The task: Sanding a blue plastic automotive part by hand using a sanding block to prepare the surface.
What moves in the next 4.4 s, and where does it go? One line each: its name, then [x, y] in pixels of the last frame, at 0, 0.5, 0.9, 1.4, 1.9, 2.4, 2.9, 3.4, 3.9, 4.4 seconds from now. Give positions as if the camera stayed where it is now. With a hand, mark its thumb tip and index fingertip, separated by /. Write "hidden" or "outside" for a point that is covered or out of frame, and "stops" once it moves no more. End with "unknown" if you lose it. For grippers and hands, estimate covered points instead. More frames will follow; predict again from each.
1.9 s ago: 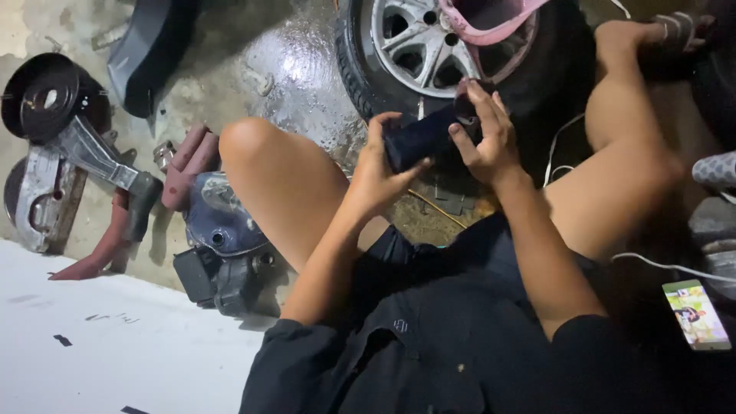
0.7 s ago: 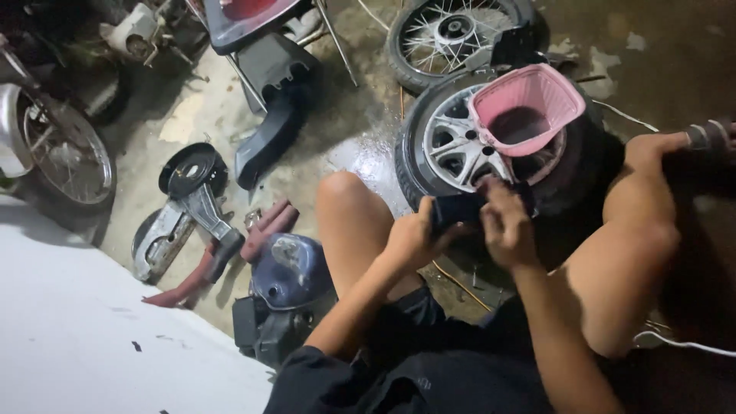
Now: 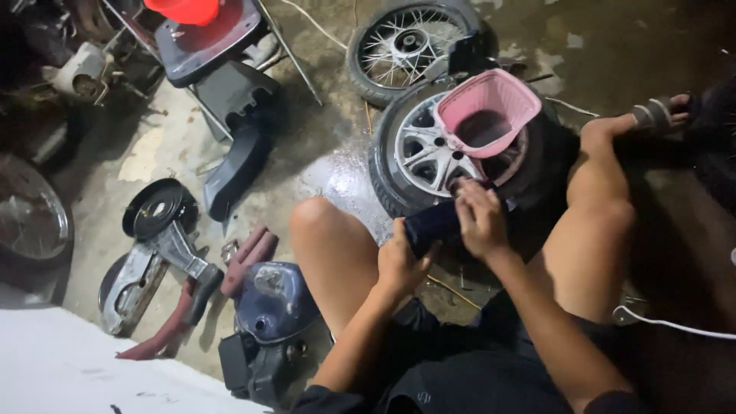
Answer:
blue plastic automotive cover: [446, 220] [443, 220] [441, 216] [452, 205] [448, 208] [443, 213] [446, 201] [439, 213] [443, 199] [443, 201]
reddish sandpaper pad: [461, 189] [437, 204] [456, 191] [419, 214] [419, 202] [432, 194] [406, 209] [446, 184] [401, 208] [425, 193]
left hand: [439, 245]/[408, 225] [430, 247]/[402, 229] [431, 242]/[401, 224] [428, 244]/[400, 229] [426, 253]/[402, 233] [430, 246]/[401, 235] [423, 240]/[401, 223] [425, 250]/[399, 220] [419, 250]/[408, 230] [427, 240]/[399, 222]
right hand: [455, 200]/[454, 194] [434, 215]/[430, 208] [454, 202]/[453, 193] [420, 239]/[412, 218] [418, 233]/[409, 221] [428, 210]/[424, 213] [403, 248]/[403, 243] [449, 197]/[440, 185] [399, 265]/[389, 218] [430, 225]/[422, 218]

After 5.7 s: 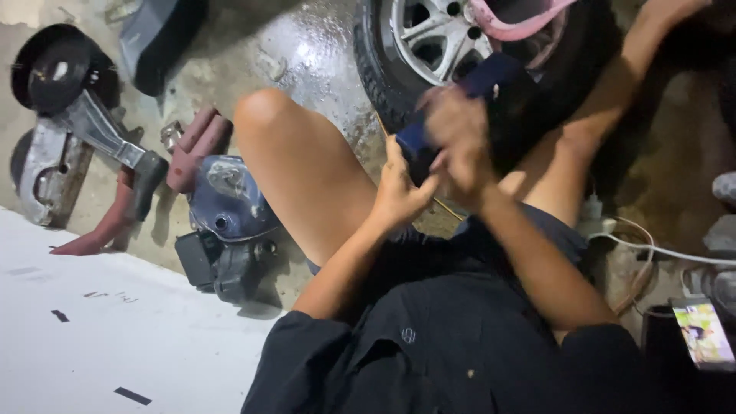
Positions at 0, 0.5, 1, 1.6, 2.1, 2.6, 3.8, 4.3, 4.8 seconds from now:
blue plastic automotive cover: [463, 108] [467, 108] [457, 117] [444, 113] [447, 104] [454, 122] [498, 97] [506, 126] [516, 99]
reddish sandpaper pad: [436, 101] [412, 125] [476, 75] [447, 86] [393, 128] [460, 81] [459, 105] [509, 99] [455, 119]
left hand: [444, 168]/[413, 138] [442, 185]/[403, 130] [438, 172]/[414, 141] [423, 167]/[400, 135] [429, 173]/[395, 141] [431, 187]/[412, 146] [472, 149]/[447, 132] [481, 171]/[459, 146] [465, 168]/[440, 132]
right hand: [432, 154]/[428, 141] [421, 188]/[398, 144] [480, 107]/[468, 71] [449, 119]/[433, 99] [405, 189]/[382, 135] [462, 105]/[450, 77] [451, 152]/[448, 114] [502, 128]/[499, 100] [442, 178]/[443, 132]

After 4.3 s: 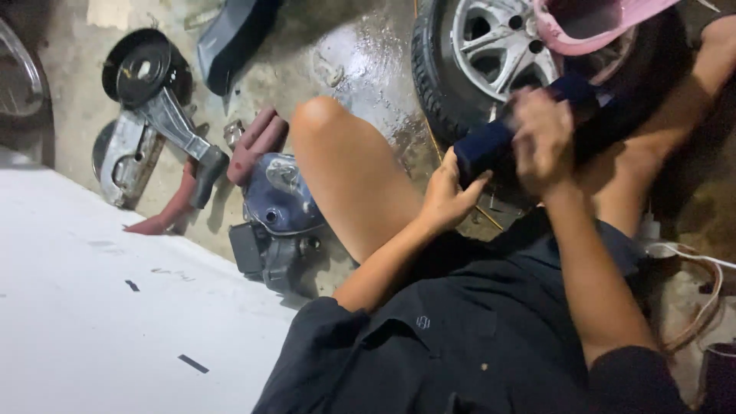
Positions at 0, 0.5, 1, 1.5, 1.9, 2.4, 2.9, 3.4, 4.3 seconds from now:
blue plastic automotive cover: [517, 129] [527, 101] [525, 138] [529, 129] [502, 125] [520, 122] [499, 131] [514, 125] [508, 133]
reddish sandpaper pad: [521, 101] [463, 123] [551, 105] [486, 113] [510, 100] [478, 103] [510, 101] [452, 118] [502, 105]
left hand: [491, 174]/[470, 150] [476, 171]/[450, 135] [485, 164]/[462, 137] [476, 162]/[455, 130] [470, 155]/[444, 129] [457, 161]/[447, 116] [461, 159]/[441, 127] [465, 163]/[445, 128] [473, 167]/[452, 130]
right hand: [513, 131]/[511, 102] [451, 181]/[453, 136] [539, 128]/[546, 99] [468, 157]/[472, 115] [484, 132]/[498, 101] [457, 168]/[455, 112] [499, 137]/[493, 101] [439, 196]/[440, 119] [479, 138]/[487, 108]

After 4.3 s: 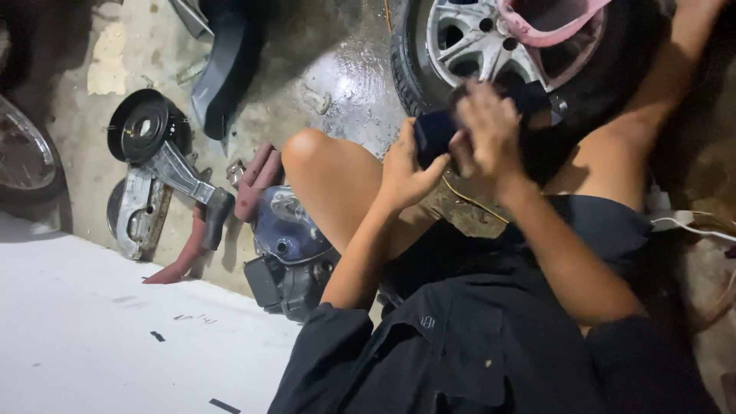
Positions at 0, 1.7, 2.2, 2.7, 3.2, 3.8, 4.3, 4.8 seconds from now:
reddish sandpaper pad: [467, 97] [456, 118] [455, 122] [452, 125] [449, 127] [443, 120] [445, 122] [474, 101]
power strip with white charger: [666, 214] [678, 226] [687, 244] [676, 281] stops
thick white cable: [696, 230] [696, 230] [696, 230] [696, 230] [719, 162] outside stops
left hand: [449, 161]/[424, 128] [429, 128]/[427, 128] [430, 132]/[426, 130] [424, 135]/[419, 133] [424, 136]/[418, 131] [417, 133]/[414, 127] [427, 128]/[422, 129] [432, 159]/[409, 132]
right hand: [451, 132]/[453, 102] [727, 196]/outside [683, 257]/[702, 266] [667, 269]/[672, 274] [601, 166]/[605, 147] [441, 154]/[435, 148] [434, 162]/[444, 109] [450, 145]/[464, 98]

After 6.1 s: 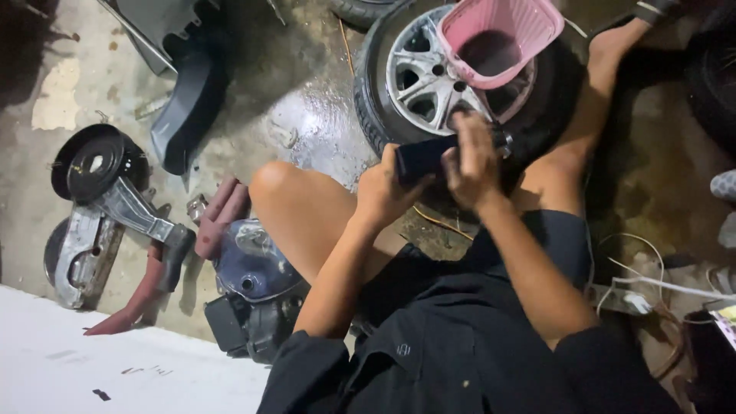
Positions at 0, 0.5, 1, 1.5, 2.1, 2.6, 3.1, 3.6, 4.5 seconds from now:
blue plastic automotive cover: [445, 154] [437, 144] [446, 142] [442, 142] [446, 140] [446, 147] [437, 136] [432, 137] [454, 118]
reddish sandpaper pad: [461, 120] [428, 134] [484, 113] [467, 123] [434, 131] [483, 117] [456, 118] [485, 99] [627, 90]
left hand: [429, 180]/[401, 153] [422, 171]/[390, 150] [428, 166]/[395, 147] [426, 167]/[392, 149] [428, 166]/[396, 146] [428, 170]/[397, 153] [420, 155]/[388, 146] [418, 151]/[386, 150] [364, 159]/[354, 146]
right hand: [447, 154]/[454, 116] [424, 176]/[424, 132] [476, 119]/[484, 103] [448, 147]/[456, 119] [420, 175]/[429, 131] [472, 123]/[475, 109] [431, 152]/[449, 118] [472, 106]/[486, 94] [541, 112]/[545, 86]

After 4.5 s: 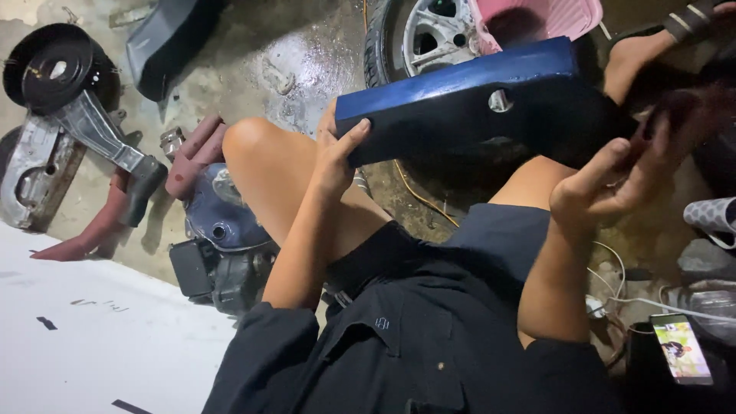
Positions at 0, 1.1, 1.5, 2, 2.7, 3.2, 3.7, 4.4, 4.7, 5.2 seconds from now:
blue plastic automotive cover: [483, 109] [488, 109] [490, 111] [489, 108] [458, 129] [468, 130] [474, 133] stops
reddish sandpaper pad: [667, 124] [662, 117] [657, 109] [625, 96] [453, 105] [446, 101] [420, 115] [448, 110] [444, 109] [461, 103]
left hand: [377, 131]/[368, 114] [374, 139]/[361, 120] [386, 146]/[368, 127] [395, 142]/[379, 117] [429, 157]/[414, 131] [429, 174]/[420, 126] [422, 182]/[431, 155] [424, 182]/[426, 143] [421, 183]/[425, 143] [421, 172]/[425, 132]
right hand: [572, 125]/[585, 99] [627, 135]/[649, 108] [623, 130]/[643, 101] [602, 119]/[622, 91] [434, 142]/[432, 113] [426, 152]/[433, 103] [397, 195]/[405, 123] [424, 145]/[433, 104] [424, 147]/[431, 107] [443, 141]/[446, 103]

